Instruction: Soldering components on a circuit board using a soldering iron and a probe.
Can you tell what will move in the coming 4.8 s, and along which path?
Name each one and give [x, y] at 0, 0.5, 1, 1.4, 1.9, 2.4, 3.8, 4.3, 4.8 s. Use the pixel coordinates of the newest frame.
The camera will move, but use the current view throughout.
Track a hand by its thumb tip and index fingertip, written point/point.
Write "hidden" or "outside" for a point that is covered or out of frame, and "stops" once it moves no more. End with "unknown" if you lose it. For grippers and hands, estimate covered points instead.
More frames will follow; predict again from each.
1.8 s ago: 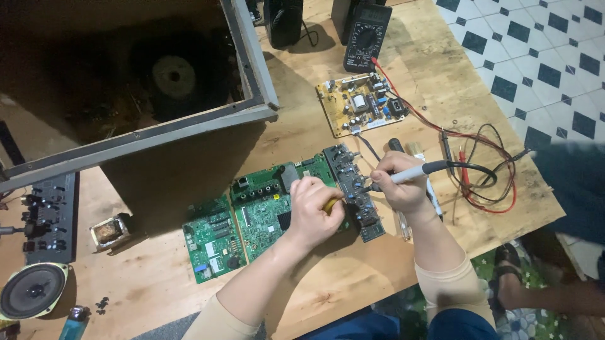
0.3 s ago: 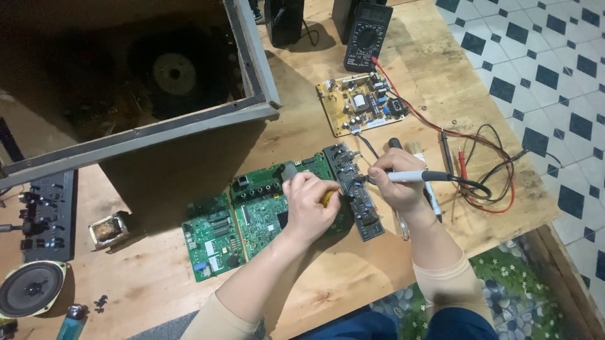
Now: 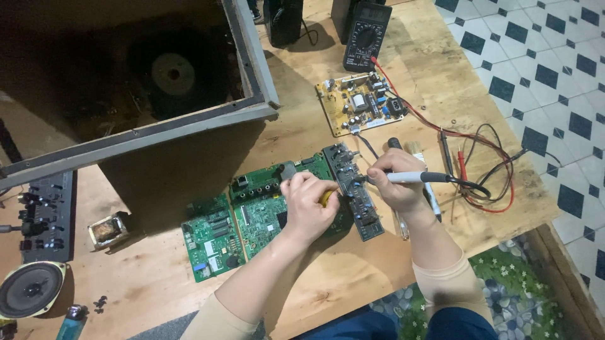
yellow-handled screwdriver probe: [325, 197] [324, 196] [320, 195] [322, 196] [319, 196] [316, 195] [310, 186] stops
left hand: [335, 194]/[337, 189] [333, 193]/[335, 188] [329, 190]/[331, 188] [330, 192]/[332, 188] [326, 191]/[328, 189] [323, 191]/[326, 188] [319, 181]/[321, 178] [319, 181]/[321, 178] [318, 178]/[321, 174]
right hand: [366, 163]/[370, 177] [365, 165]/[368, 177] [361, 167]/[364, 178] [359, 170]/[361, 178] [363, 170]/[365, 181] [361, 170]/[363, 181] [388, 174]/[370, 164] [384, 177]/[369, 168] [372, 163]/[366, 162]

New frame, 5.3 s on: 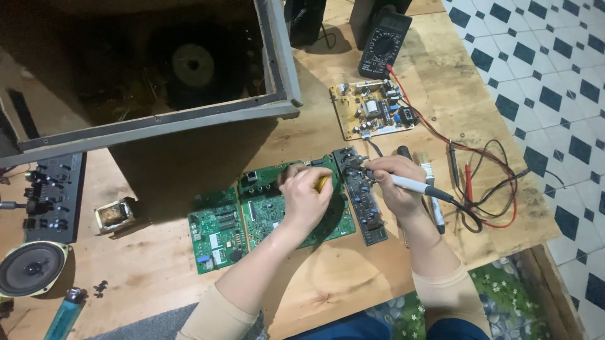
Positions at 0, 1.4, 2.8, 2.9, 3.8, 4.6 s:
right hand: [375, 166]/[370, 167] [371, 170]/[366, 170] [378, 178]/[368, 174] [378, 177]/[368, 174] [386, 174]/[374, 171] [388, 173]/[378, 168]

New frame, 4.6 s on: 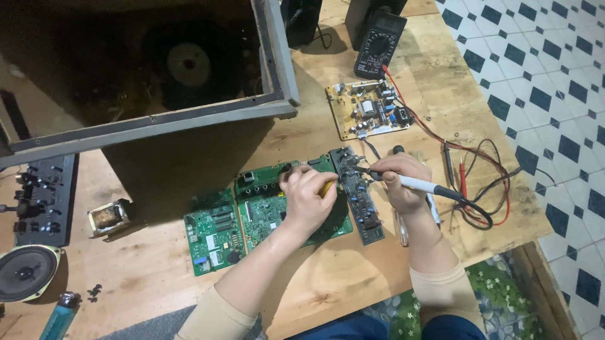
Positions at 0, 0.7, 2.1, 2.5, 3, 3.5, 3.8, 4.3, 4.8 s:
white and grey soldering iron: [414, 183] [411, 182] [412, 181] [408, 181] [408, 180] [413, 176] [434, 176] [423, 174] [419, 174]
right hand: [385, 173]/[375, 168] [385, 171]/[372, 167] [383, 169]/[375, 169] [382, 169]/[371, 168] [382, 169]/[373, 168] [387, 166]/[376, 166] [411, 165]/[394, 169] [398, 163]/[388, 172] [393, 160]/[386, 173]

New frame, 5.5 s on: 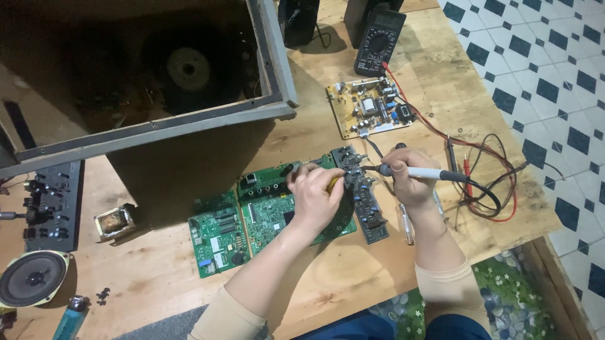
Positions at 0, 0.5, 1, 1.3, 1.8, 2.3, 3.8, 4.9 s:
white and grey soldering iron: [420, 172] [417, 174] [404, 180] [403, 180] [409, 183] [420, 160] [425, 166] [418, 153]
yellow-handled screwdriver probe: [333, 183] [331, 182] [327, 178] [327, 178] [318, 172] [318, 172] [303, 163] hidden
left hand: [340, 180]/[342, 174] [339, 177]/[341, 170] [334, 174]/[336, 167] [334, 174]/[337, 166] [328, 167]/[328, 162] [326, 170]/[327, 163] [305, 160]/[311, 152] [331, 152]/[328, 147]
right hand: [393, 157]/[384, 165] [393, 160]/[382, 163] [374, 164]/[371, 167] [373, 163]/[370, 168] [380, 164]/[375, 167] [390, 143]/[383, 151] [381, 149]/[395, 141] [375, 147]/[382, 144]

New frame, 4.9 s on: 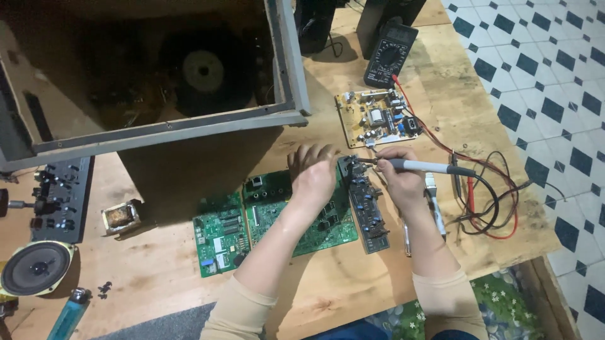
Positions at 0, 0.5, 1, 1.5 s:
white and grey soldering iron: [422, 166] [433, 166] [507, 154] [514, 224]
yellow-handled screwdriver probe: hidden [332, 145] [281, 198] [217, 298]
left hand: [335, 160]/[333, 154] [335, 155]/[337, 148] [290, 195]/[293, 186] [219, 301]/[219, 287]
right hand: [380, 157]/[387, 155] [391, 154]/[395, 154] [477, 151]/[458, 151] [473, 232]/[470, 216]

